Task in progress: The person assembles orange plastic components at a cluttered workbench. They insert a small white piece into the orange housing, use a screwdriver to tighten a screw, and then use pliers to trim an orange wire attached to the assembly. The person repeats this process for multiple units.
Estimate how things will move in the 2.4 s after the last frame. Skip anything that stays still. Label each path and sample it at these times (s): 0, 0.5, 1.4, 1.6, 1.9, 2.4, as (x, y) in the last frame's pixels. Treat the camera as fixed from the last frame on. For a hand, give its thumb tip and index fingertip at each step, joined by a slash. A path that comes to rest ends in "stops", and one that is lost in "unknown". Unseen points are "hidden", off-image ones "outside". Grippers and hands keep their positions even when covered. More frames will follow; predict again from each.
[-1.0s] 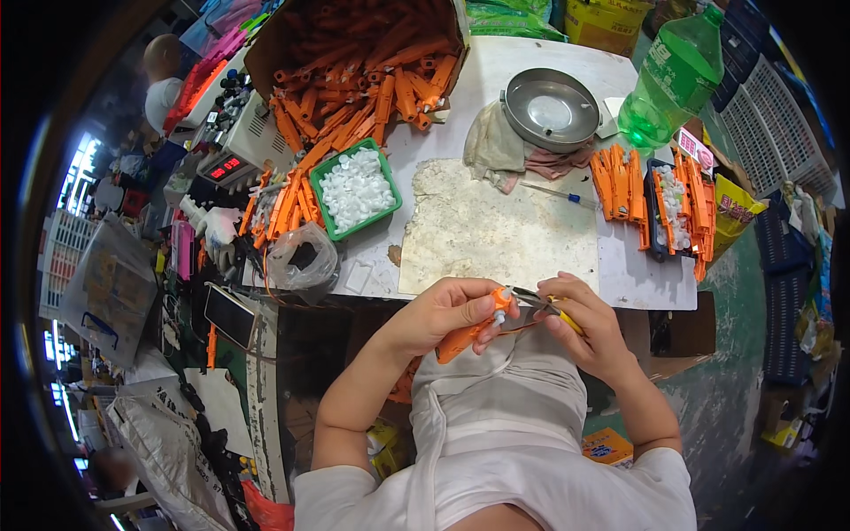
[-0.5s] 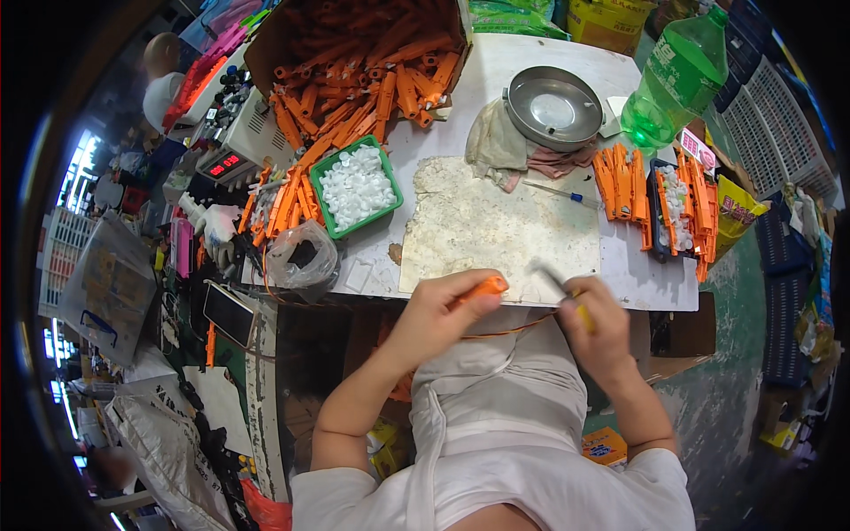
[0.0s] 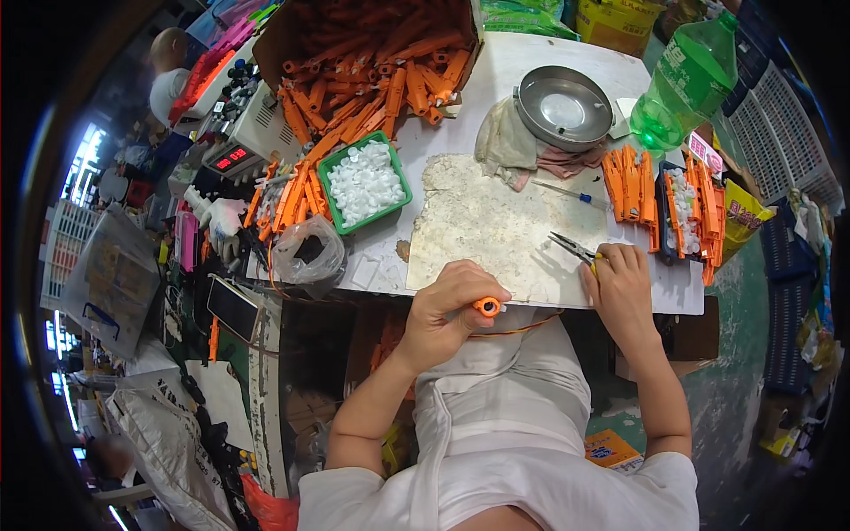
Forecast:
orange plastic housing: (487, 307) (495, 300) (477, 289) (475, 288) (473, 286) (385, 302)
yellow-handled needle-nose pliers: (582, 254) (564, 304) (712, 231) (710, 227) (601, 257) (570, 248)
left hand: (496, 323)/(503, 298) (507, 318)/(509, 289) (487, 300)/(487, 280) (485, 299)/(483, 278) (482, 296)/(481, 274) (387, 306)/(391, 281)
right hand: (587, 269)/(599, 266) (568, 319)/(585, 306) (703, 244)/(713, 250) (702, 242)/(712, 245) (606, 270)/(617, 268) (368, 262)/(363, 248)

